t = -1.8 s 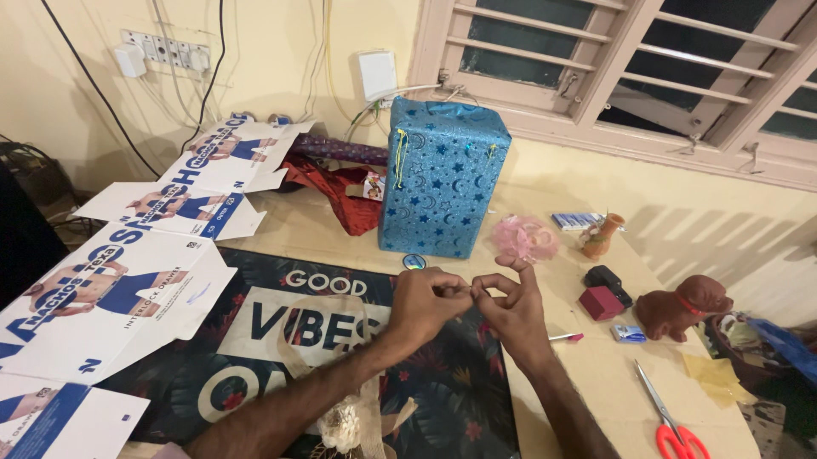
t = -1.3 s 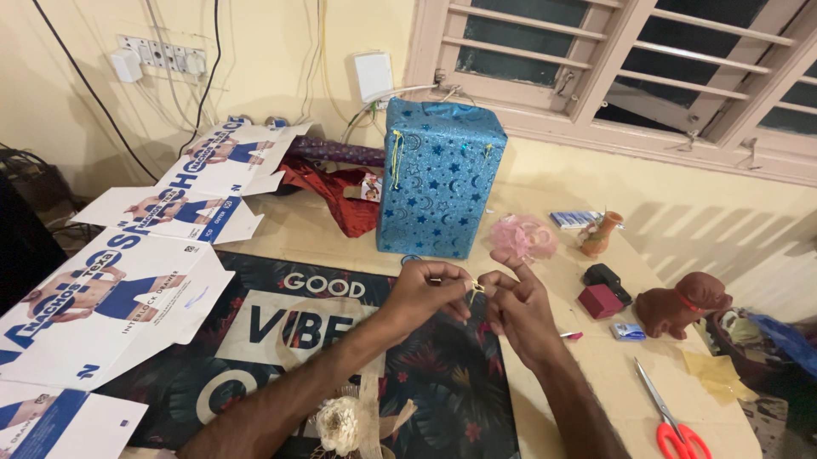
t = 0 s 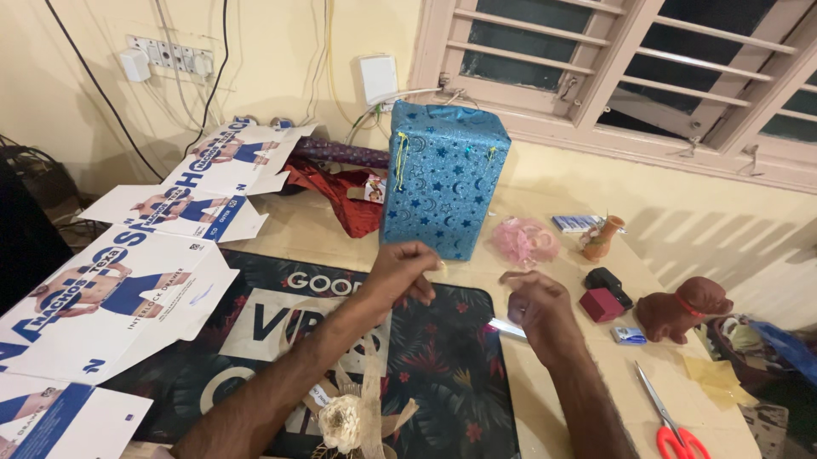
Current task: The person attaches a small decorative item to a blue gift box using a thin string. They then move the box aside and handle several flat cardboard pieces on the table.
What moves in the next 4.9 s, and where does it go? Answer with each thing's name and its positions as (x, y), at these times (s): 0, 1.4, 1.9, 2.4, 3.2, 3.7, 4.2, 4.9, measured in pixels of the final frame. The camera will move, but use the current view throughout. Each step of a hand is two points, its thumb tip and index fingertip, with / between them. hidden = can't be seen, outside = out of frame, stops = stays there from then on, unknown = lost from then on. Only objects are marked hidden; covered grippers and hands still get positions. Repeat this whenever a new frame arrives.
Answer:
thin yellow string: (472, 273) (453, 311) (458, 304) (461, 307) (469, 300) (463, 299) (459, 301) (466, 304)
left hand: (434, 261)/(436, 268) (452, 298)/(449, 307) (454, 290)/(454, 290) (459, 303)/(456, 294) (462, 323)/(455, 318) (457, 281)/(460, 286) (458, 288)/(457, 285) (462, 298)/(462, 290)
right hand: (512, 283)/(507, 282) (466, 282)/(467, 261) (471, 292)/(464, 293) (474, 292)/(468, 294) (487, 281)/(482, 286) (474, 292)/(470, 290) stops

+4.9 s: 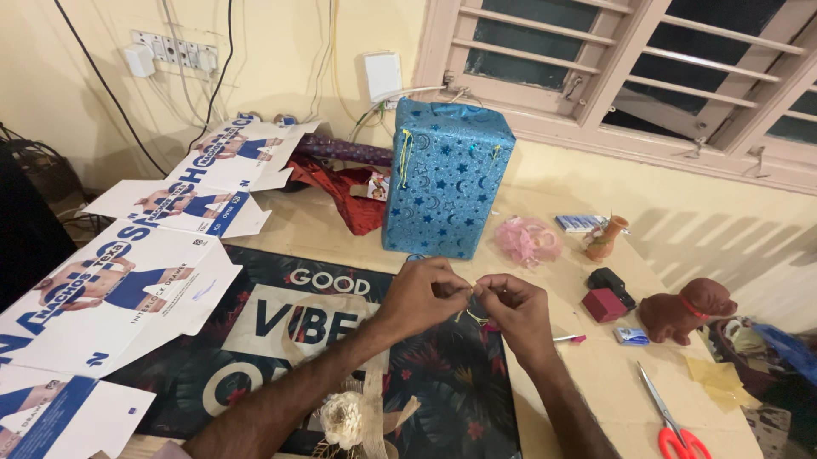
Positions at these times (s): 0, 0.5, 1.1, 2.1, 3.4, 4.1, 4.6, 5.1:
thin yellow string: (470, 303) (469, 305) (475, 299) (481, 275) (466, 311) (469, 303) stops
short yellow string strand: hidden hidden hidden hidden (432, 306) hidden hidden (433, 340)
left hand: (466, 296)/(466, 289) (468, 293)/(467, 282) (468, 281)/(476, 289) (450, 260)/(455, 266) (422, 276)/(421, 246) (449, 285)/(439, 284) (454, 298)/(461, 303) (439, 293)/(449, 267)
right hand: (480, 291)/(477, 289) (478, 295)/(474, 292) (483, 293)/(481, 295) (512, 280)/(508, 282) (476, 296)/(471, 282) (479, 288)/(477, 272) stops

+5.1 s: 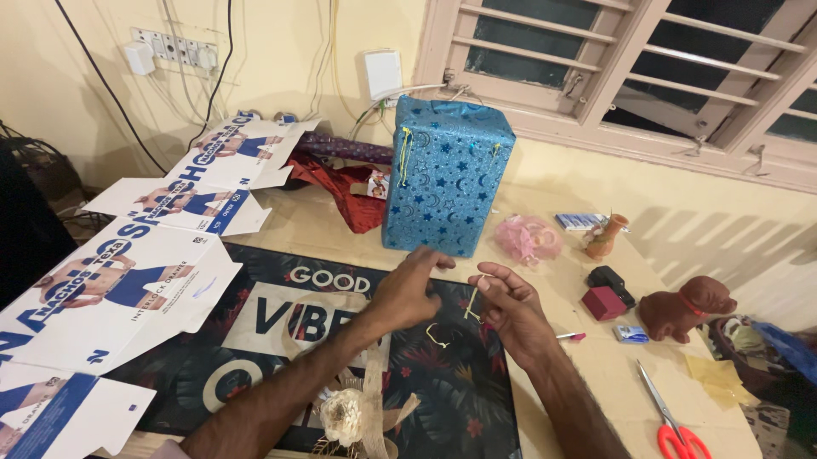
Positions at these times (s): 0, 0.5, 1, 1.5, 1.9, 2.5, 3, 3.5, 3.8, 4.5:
left hand: (439, 290)/(449, 265) (478, 306)/(478, 304) (464, 300)/(458, 295) (454, 287)/(448, 284) (457, 288)/(454, 282) (451, 295)/(446, 291) (451, 298)/(453, 297) (441, 315)/(433, 284) (461, 296)/(464, 287) (460, 303)/(455, 296)
right hand: (485, 284)/(481, 268) (486, 285)/(480, 269) (489, 288)/(493, 266) (489, 284)/(479, 271) (468, 297)/(468, 278) (475, 292)/(470, 293) (476, 295)/(471, 294) (479, 295)/(473, 295) (475, 297)/(469, 295) (469, 301)/(462, 299)

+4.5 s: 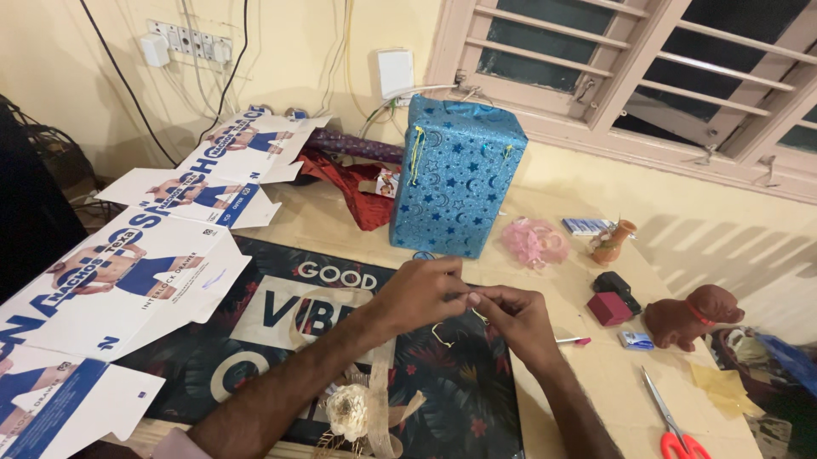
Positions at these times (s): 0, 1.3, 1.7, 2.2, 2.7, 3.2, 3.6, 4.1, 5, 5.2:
thin yellow string: (475, 307) (451, 289) (446, 285) (472, 305) (470, 296) (469, 300) (470, 294) (473, 286) (468, 270) (468, 278)
short yellow string strand: (438, 335) (438, 335) (444, 329) (478, 317) stops
left hand: (468, 302)/(463, 295) (449, 295)/(437, 286) (447, 277)/(441, 283) (465, 294)/(464, 296) (460, 292)/(457, 294) (458, 296)/(457, 294) (456, 286)/(454, 284) (453, 274)/(451, 272) (433, 245)/(433, 245) (434, 254)/(435, 254)
right hand: (477, 300)/(469, 298) (459, 317)/(461, 315) (453, 336)/(456, 331) (484, 295)/(479, 297) (487, 301)/(480, 290) (482, 307)/(482, 300) (488, 307)/(487, 295) (493, 304)/(490, 297) (503, 299)/(504, 291) (499, 297)/(499, 289)

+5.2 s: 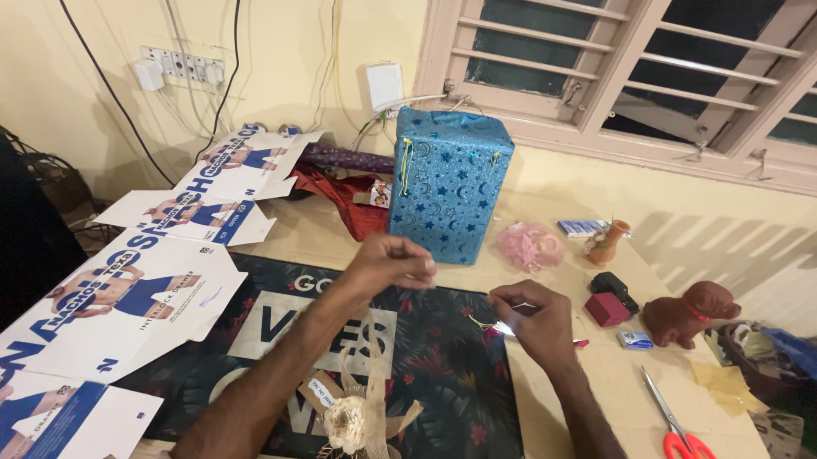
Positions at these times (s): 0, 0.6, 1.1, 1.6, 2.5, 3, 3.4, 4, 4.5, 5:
thin yellow string: (462, 283) (460, 288) (463, 285) (474, 308) (456, 300) (442, 282) (455, 268) (438, 285) (447, 269) (443, 272)
left hand: (427, 261)/(429, 261) (438, 270)/(438, 267) (436, 266)/(435, 262) (430, 264)/(427, 260) (461, 298)/(464, 303) (446, 290)/(430, 282) (430, 311)/(430, 252) (439, 290)/(436, 287) (431, 282)/(429, 284) (416, 293)/(412, 288)
right hand: (493, 302)/(494, 294) (478, 309)/(469, 311) (483, 307)/(478, 306) (481, 307)/(482, 297) (475, 290)/(469, 277) (465, 262)/(465, 260) (478, 255)/(478, 254) (467, 259)/(468, 258) (474, 256)/(474, 254) (476, 258)/(478, 260)

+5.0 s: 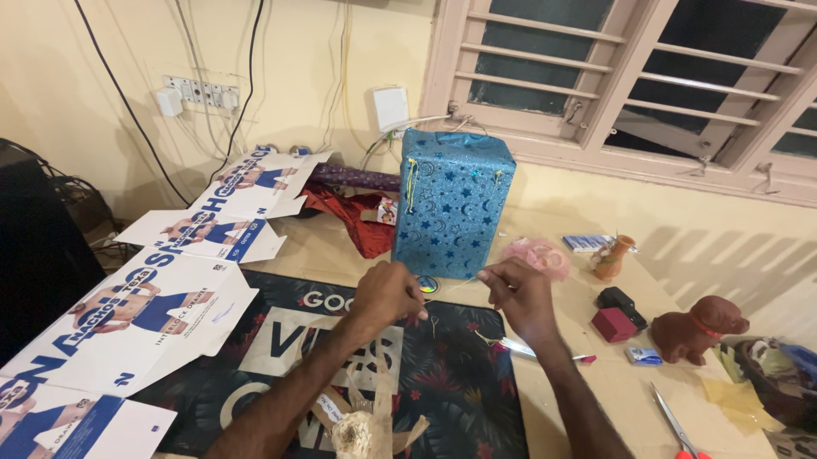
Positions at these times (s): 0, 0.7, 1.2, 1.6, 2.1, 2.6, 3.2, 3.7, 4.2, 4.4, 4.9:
thin yellow string: (449, 291) (436, 315) (446, 303) (452, 304) (454, 311) (449, 306) (449, 308) (448, 307) (454, 307) stops
left hand: (423, 312)/(419, 307) (441, 303)/(436, 298) (425, 300)/(426, 296) (434, 320)/(430, 317) (437, 298)/(432, 296) (432, 316)/(431, 311) (424, 317)/(423, 314) (434, 311)/(430, 306) (446, 297)/(448, 303) (447, 305)/(447, 305) (434, 338)/(437, 332)
right hand: (482, 276)/(483, 279) (443, 316)/(439, 305) (473, 299)/(469, 298) (474, 299)/(468, 295) (469, 312)/(463, 307) (468, 310)/(465, 306) (467, 313)/(465, 309) (464, 316)/(463, 311) (464, 310)/(460, 305) (467, 306)/(463, 300) (476, 295)/(472, 290)

